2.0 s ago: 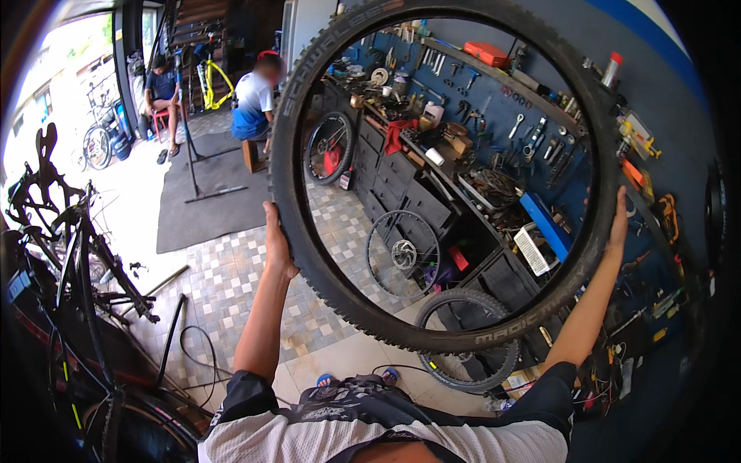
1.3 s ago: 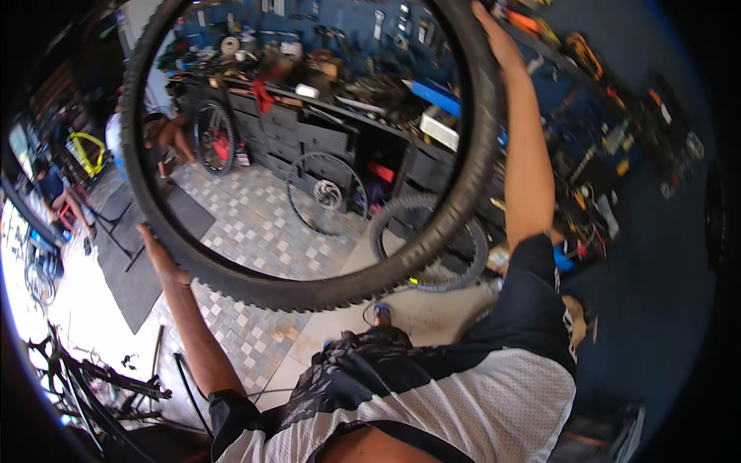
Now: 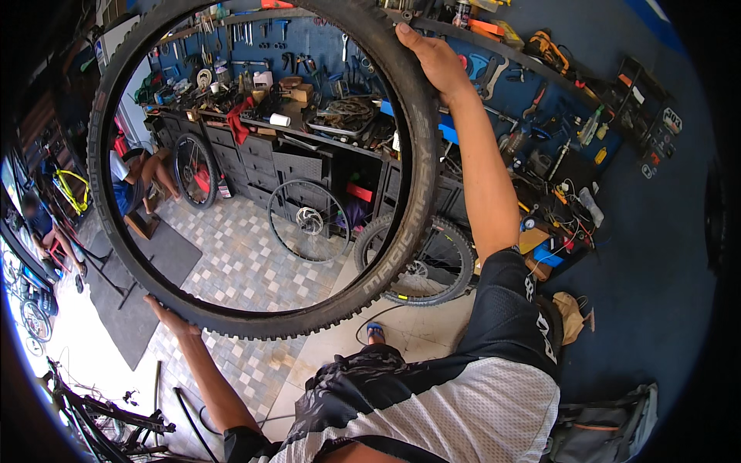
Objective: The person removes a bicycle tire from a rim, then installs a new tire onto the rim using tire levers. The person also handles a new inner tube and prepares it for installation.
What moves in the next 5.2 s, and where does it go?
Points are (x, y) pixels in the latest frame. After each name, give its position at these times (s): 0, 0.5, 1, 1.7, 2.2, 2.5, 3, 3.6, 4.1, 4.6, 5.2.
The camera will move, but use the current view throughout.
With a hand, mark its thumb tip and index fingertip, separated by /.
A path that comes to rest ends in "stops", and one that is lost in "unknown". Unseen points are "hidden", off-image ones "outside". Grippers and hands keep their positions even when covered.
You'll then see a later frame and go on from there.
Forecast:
black knobby Magic Mary tire: (263, 157) (263, 159) (261, 158) (270, 184) (294, 244) (297, 272) (329, 305) (360, 312) (365, 266) (379, 263) (372, 270)
left hand: (146, 295)/(168, 286) (149, 302)/(171, 292) (149, 306)/(174, 294) (163, 300)/(182, 292) (216, 325)/(237, 325) (253, 316)/(266, 309) (317, 346)/(298, 324) (341, 323)/(349, 298) (385, 279)/(393, 258) (339, 218)/(337, 214) (324, 208)/(329, 201)
right hand: (398, 29)/(386, 45) (402, 30)/(388, 48) (408, 31)/(391, 50) (352, 82)/(352, 69) (296, 137)/(305, 106) (277, 172)/(293, 169) (346, 233)/(355, 234) (413, 295)/(430, 289) (384, 294)/(385, 270) (387, 286)/(390, 267) (389, 291)/(395, 274)

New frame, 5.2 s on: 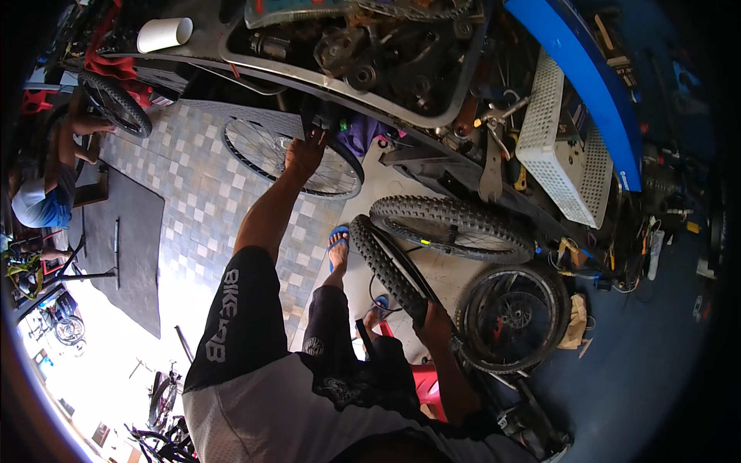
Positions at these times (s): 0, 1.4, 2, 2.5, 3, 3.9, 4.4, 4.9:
black knobby Magic Mary tire: (396, 275) (396, 322) (312, 377) (349, 378) (352, 389) (350, 377) stops
bare spoked wheel with blue rim tape: (292, 159) (313, 376) (307, 366) (325, 364) (320, 356) (310, 355) stops
left hand: (314, 149)/(323, 132) (309, 393)/(308, 392) (315, 385)/(315, 382) (330, 382)/(327, 378) (318, 379)/(315, 376) (300, 388)/(296, 383) stops
right hand: (417, 319)/(428, 298) (407, 329)/(411, 298) (345, 382)/(337, 367) (357, 381)/(347, 364) (354, 395)/(342, 383) (360, 380)/(353, 369) stops

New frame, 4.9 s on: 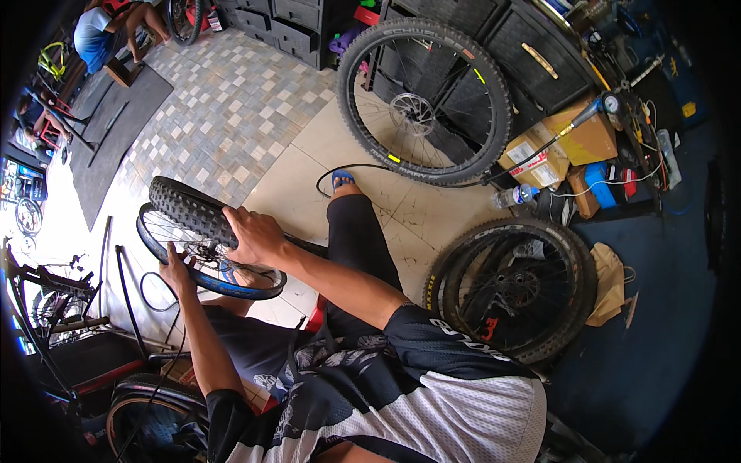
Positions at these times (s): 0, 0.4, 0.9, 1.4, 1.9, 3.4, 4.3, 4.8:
black knobby Magic Mary tire: (232, 223) (230, 219) (231, 217) (230, 216) (257, 191) (223, 216) (226, 255) (229, 245)
bare spoked wheel with blue rim tape: (211, 252) (211, 249) (204, 252) (202, 253) (197, 260) (195, 249) (208, 252) (213, 243)
wheel with knobby tire and yellow rim stickers: (423, 104) (423, 104) (423, 104) (423, 104) (423, 104) (423, 104) (421, 101) (372, 152)
left hand: (169, 240)/(171, 248) (170, 239)/(173, 247) (174, 240)/(177, 247) (174, 240)/(177, 247) (174, 247)/(179, 253) (182, 249)/(164, 250) (152, 258)/(163, 262) (158, 242)/(165, 247)
right hand: (234, 251)/(231, 209) (237, 241)/(237, 204) (237, 224)/(251, 197) (241, 221)/(253, 191) (268, 157)/(282, 137) (231, 238)/(247, 199) (460, 66)/(490, 56) (371, 165)/(396, 140)

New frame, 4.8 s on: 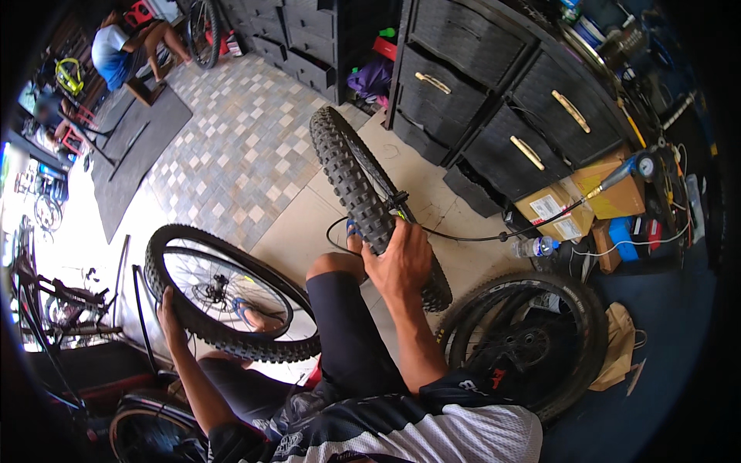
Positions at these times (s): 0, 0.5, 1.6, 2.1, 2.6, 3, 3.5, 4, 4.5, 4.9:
black knobby Magic Mary tire: (235, 294) (231, 295) (224, 300) (220, 304) (234, 295) (236, 296) (236, 296) (236, 295) (232, 289) (223, 268)
bare spoked wheel with blue rim tape: (220, 292) (220, 292) (206, 298) (201, 301) (214, 293) (221, 293) (218, 291) (218, 292) (216, 291) (204, 299)
wheel with knobby tire and yellow rim stickers: (382, 211) (377, 216) (450, 153) (441, 154) stops
left hand: (167, 289)/(175, 289) (171, 290)/(179, 295) (184, 293)/(187, 300) (179, 298)/(187, 303) (175, 295)/(182, 296) (172, 290)/(182, 293) (170, 286)/(179, 287) (168, 282)/(179, 287) (174, 281)/(182, 282) (176, 289)/(173, 288)
right hand: (373, 242)/(400, 218) (367, 257)/(391, 233) (503, 123)/(522, 101) (450, 140)/(467, 104) (278, 319)/(282, 279) (237, 352)/(229, 304) (239, 353)/(227, 308) (232, 355)/(221, 310) (215, 335)/(202, 297) (231, 270)/(230, 229)

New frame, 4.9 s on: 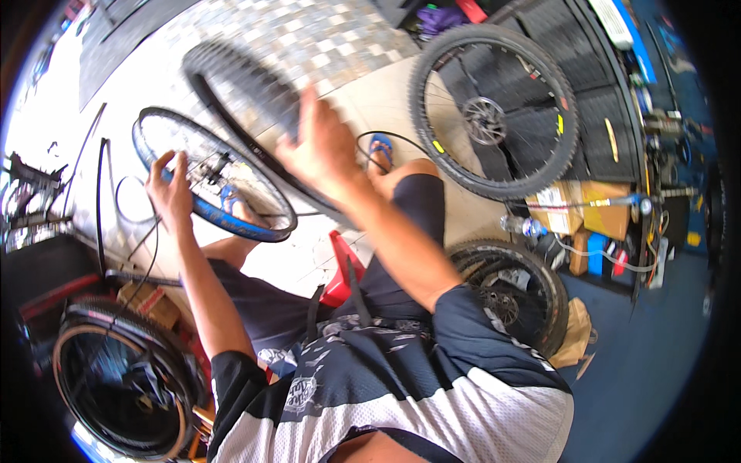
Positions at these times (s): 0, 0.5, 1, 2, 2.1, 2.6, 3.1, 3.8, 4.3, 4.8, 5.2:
black knobby Magic Mary tire: (278, 133) (339, 111) (352, 127) (342, 127) (341, 126) (338, 126) (336, 125) (336, 123) (338, 126) (329, 120) (366, 56)
bare spoked wheel with blue rim tape: (214, 174) (188, 187) (181, 182) (185, 178) (186, 176) (187, 176) (187, 177) (185, 182) (185, 181) stops
left hand: (180, 153)/(173, 153) (161, 184)/(132, 181) (168, 192)/(139, 178) (171, 188)/(141, 167) (172, 188)/(143, 166) (172, 184)/(144, 164) (171, 186)/(146, 163) (171, 184)/(144, 163) (172, 186)/(145, 164) (169, 186)/(144, 166) (168, 188)/(144, 173)
right hand: (287, 138)/(312, 87) (409, 73)/(423, 58) (433, 99)/(440, 91) (441, 88)/(427, 96) (440, 89)/(426, 97) (435, 88)/(421, 96) (433, 84)/(419, 93) (434, 81)/(421, 90) (434, 82)/(421, 90) (417, 63)/(411, 66) outside

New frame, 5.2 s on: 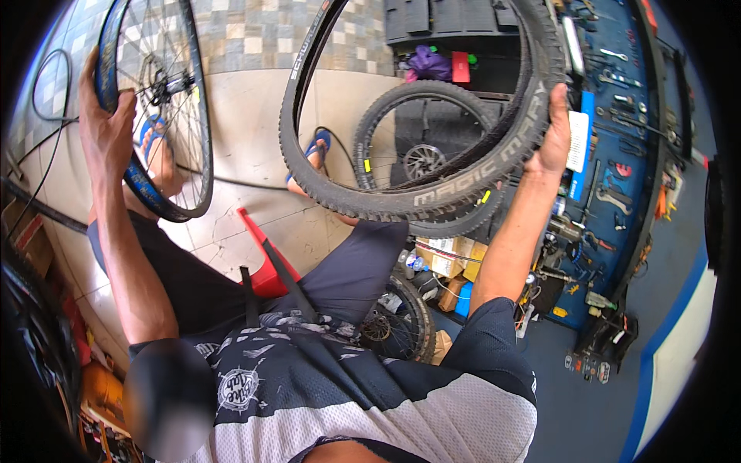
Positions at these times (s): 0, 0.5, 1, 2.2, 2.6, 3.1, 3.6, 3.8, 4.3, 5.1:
black knobby Magic Mary tire: (421, 87) (511, 101) (524, 169) (529, 191) (527, 187) (525, 185) (526, 187) (526, 187) (528, 191) (532, 199)
bare spoked wheel with blue rim tape: (156, 90) (192, 95) (229, 94) (228, 101) (219, 98) (216, 97) (216, 97) (215, 98) (215, 97) (206, 99)
left hand: (124, 90)/(106, 50) (174, 100)/(164, 53) (240, 123)/(225, 79) (242, 138)/(221, 84) (227, 142)/(216, 81) (224, 141)/(214, 80) (222, 141)/(210, 82) (222, 141)/(210, 81) (220, 139)/(205, 80) (223, 135)/(203, 81)
right hand: (562, 90)/(536, 74) (663, 253)/(657, 214) (660, 325)/(664, 270) (666, 359)/(681, 289) (666, 360)/(683, 288) (667, 362)/(686, 289) (666, 365)/(686, 292) (666, 367)/(686, 294) stops

